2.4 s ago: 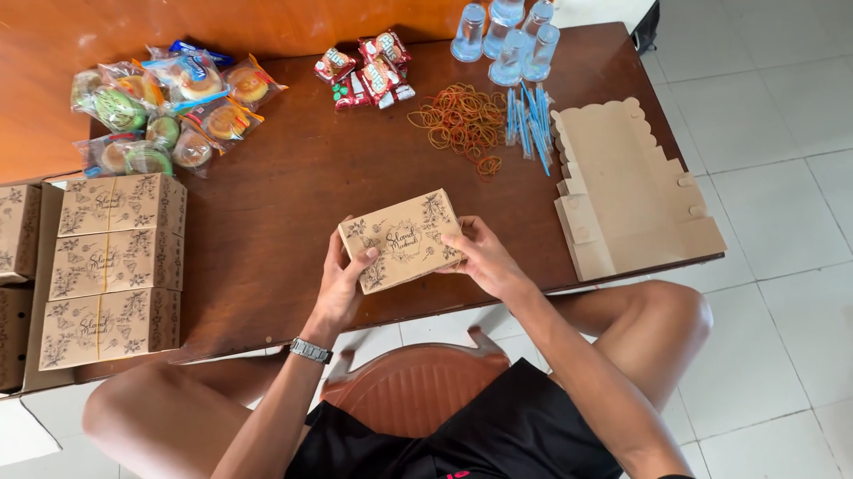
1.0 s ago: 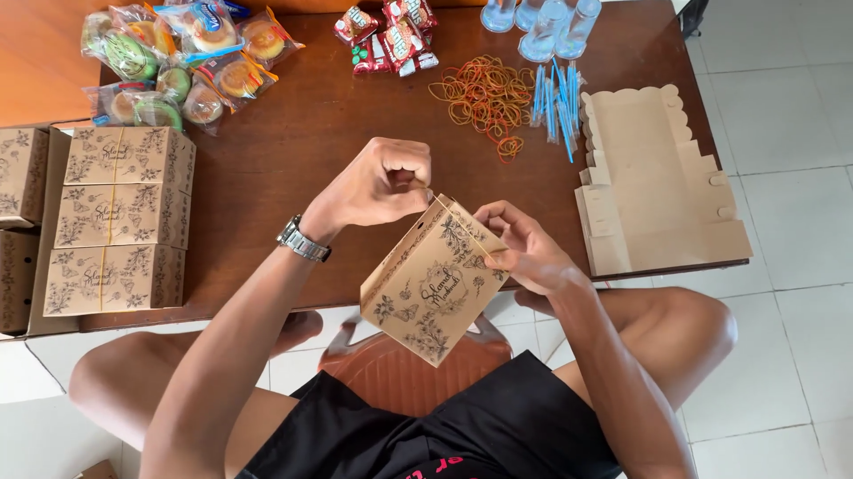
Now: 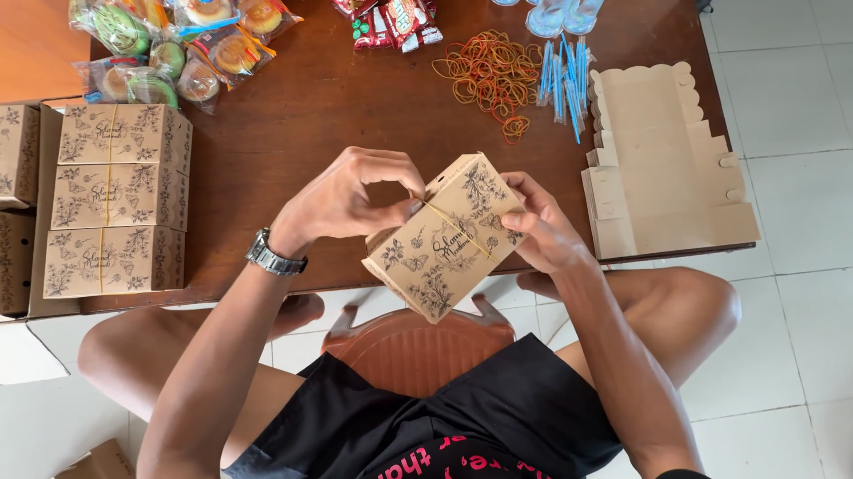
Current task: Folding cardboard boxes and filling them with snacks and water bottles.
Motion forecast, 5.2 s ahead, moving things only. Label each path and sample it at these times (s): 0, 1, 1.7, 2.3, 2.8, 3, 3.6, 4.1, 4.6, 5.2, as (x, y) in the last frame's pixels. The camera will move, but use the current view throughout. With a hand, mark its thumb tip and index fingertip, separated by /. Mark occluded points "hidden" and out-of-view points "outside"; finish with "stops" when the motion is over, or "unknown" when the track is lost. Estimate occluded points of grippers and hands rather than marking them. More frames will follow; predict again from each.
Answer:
floral-printed cardboard box: (445, 237) (463, 152) (438, 171) (431, 193) (435, 197) (435, 197) (436, 197) (442, 199) (436, 193) (383, 193)
yellow rubber band: (454, 225) (471, 147) (438, 170) (430, 191) (435, 194) (436, 195) (439, 196) (440, 196) (436, 189) (382, 187)
left hand: (414, 207)/(420, 208) (458, 216)/(460, 215) (433, 211)/(432, 213) (400, 212)/(381, 189) (428, 225)/(383, 190) (450, 237)/(386, 191) (444, 234)/(390, 192) (413, 219)/(392, 192) (413, 198)/(366, 203) (378, 197)/(338, 223)
right hand: (506, 218)/(495, 184) (507, 156)/(516, 156) (477, 175)/(485, 173) (466, 189)/(478, 184) (471, 195)/(472, 196) (472, 190)/(483, 172) (474, 187)/(481, 171) (480, 194)/(480, 173) (479, 195)/(482, 177) (465, 200)/(467, 180)

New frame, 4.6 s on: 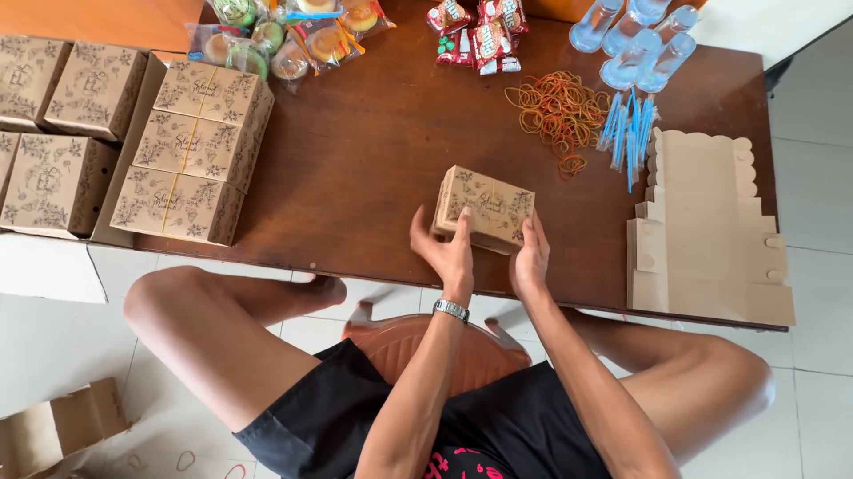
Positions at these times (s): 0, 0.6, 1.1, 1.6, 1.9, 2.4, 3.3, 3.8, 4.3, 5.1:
floral-printed cardboard box: (485, 209) (436, 198) (217, 88) (175, 70) (182, 73) (188, 74) (182, 80) stops
yellow rubber band: (486, 205) (437, 193) (311, 126) (173, 54) (177, 56) (179, 60) (173, 70) stops
left hand: (466, 209)/(417, 205) (432, 201)/(385, 218) (202, 69)/(177, 107) (143, 77)/(162, 89) (150, 77)/(172, 97) (154, 90)/(162, 99) (190, 80)/(125, 81) (408, 276)/(414, 230) stops
right hand: (525, 219)/(530, 203) (511, 221)/(514, 203) (496, 235)/(502, 217) (494, 235)/(496, 221) (493, 235)/(495, 222) (494, 234)/(494, 226) (495, 236)/(494, 229) (534, 230)/(533, 216) (624, 248)/(647, 241) (691, 248)/(690, 247)

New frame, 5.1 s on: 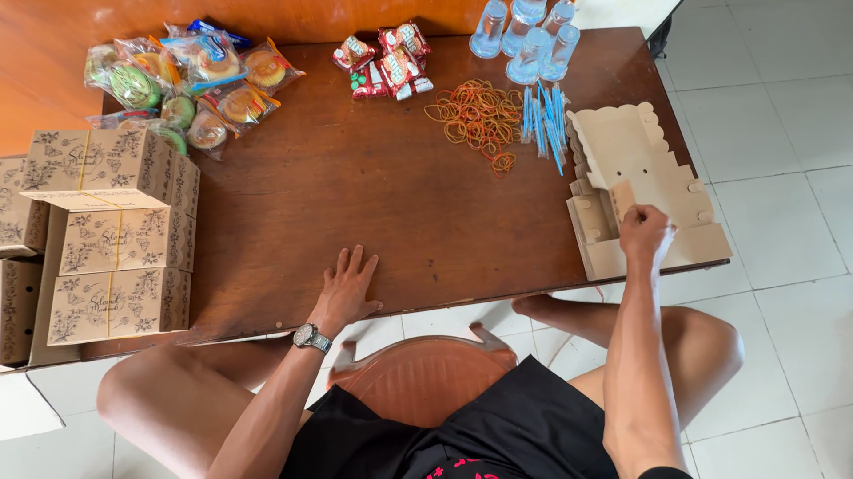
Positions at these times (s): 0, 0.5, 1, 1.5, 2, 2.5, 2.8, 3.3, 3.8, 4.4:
flat scalloped cardboard box blank: (642, 180) (669, 140) (487, 169) (418, 205) (422, 208) (415, 209) (413, 209) (413, 200) (416, 206) (413, 196)
left hand: (378, 307)/(374, 260) (379, 306)/(375, 259) (379, 308)/(375, 260) (371, 266)/(361, 234) (395, 293)/(394, 259) (382, 284)/(395, 264) (380, 286)/(393, 263) (395, 283)/(396, 264) (364, 253)/(371, 248) (393, 265)/(405, 244)
right hand: (632, 211)/(631, 210) (703, 180)/(694, 184) (448, 199)/(447, 192) (381, 236)/(387, 220) (456, 289)/(449, 255) (451, 277)/(444, 259) (452, 286)/(450, 261) (452, 273)/(450, 257) (478, 241)/(481, 228) (479, 244)/(457, 227)

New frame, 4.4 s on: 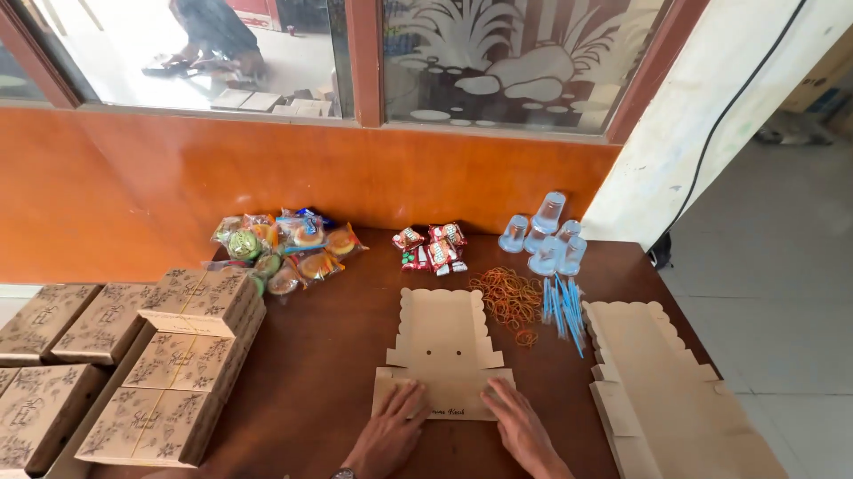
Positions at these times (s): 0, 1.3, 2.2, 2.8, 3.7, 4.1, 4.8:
left hand: (416, 426)/(430, 405) (459, 445)/(449, 412) (424, 448)/(413, 411) (423, 442)/(412, 408) (389, 433)/(397, 410) (400, 438)/(400, 411) (386, 414)/(395, 405)
right hand: (503, 418)/(482, 395) (470, 435)/(466, 402) (394, 444)/(403, 404) (450, 437)/(459, 398) (485, 430)/(486, 410) (482, 440)/(481, 413) (501, 431)/(493, 409)

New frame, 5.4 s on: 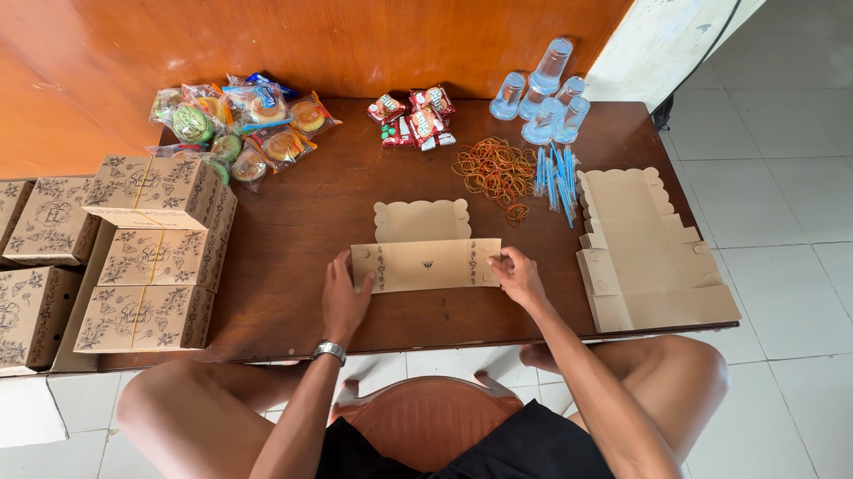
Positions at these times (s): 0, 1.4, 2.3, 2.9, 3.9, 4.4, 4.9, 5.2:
left hand: (370, 276)/(347, 252) (425, 290)/(422, 269) (403, 289)/(401, 268) (391, 288)/(391, 270) (390, 288)/(392, 270) (390, 288)/(391, 269) (420, 290)/(408, 271) (441, 288)/(434, 270)
right hand: (489, 263)/(498, 256) (433, 278)/(441, 252) (428, 281)/(442, 252) (384, 300)/(392, 273) (463, 307)/(461, 283) (449, 276)/(455, 254) (440, 278)/(447, 252) (443, 278)/(447, 252)

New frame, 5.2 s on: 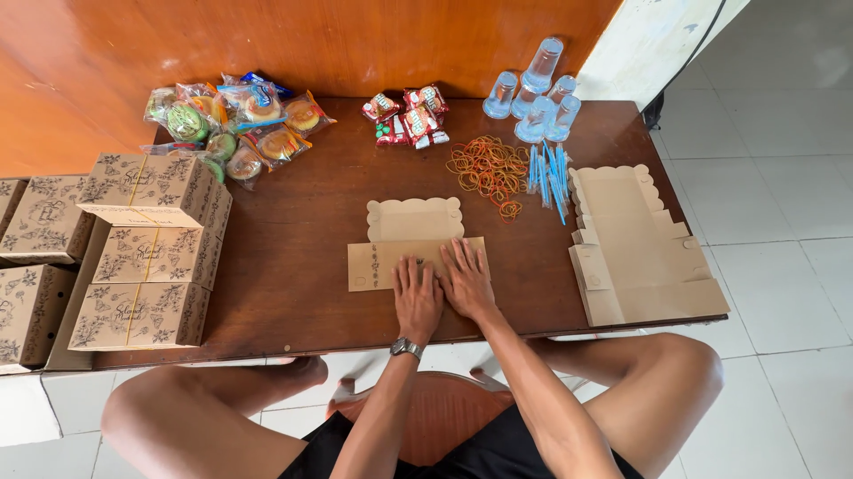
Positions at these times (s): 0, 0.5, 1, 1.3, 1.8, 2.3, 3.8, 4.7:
flat scalloped cardboard box blank: (416, 246) (417, 247) (421, 252) (417, 252) (421, 244) (421, 252) (421, 273) (420, 275)
left hand: (435, 283)/(429, 265) (383, 284)/(380, 267) (371, 289)/(367, 274) (387, 295)/(373, 272) (395, 289)/(380, 260) (420, 297)/(418, 290) (427, 324)/(418, 320) (427, 319)/(419, 318)
right hand: (437, 273)/(441, 248) (435, 273)/(441, 247) (429, 281)/(419, 240) (429, 282)/(414, 242) (434, 261)/(420, 243) (429, 317)/(435, 310) (421, 264)/(408, 196) (397, 259)/(409, 219)

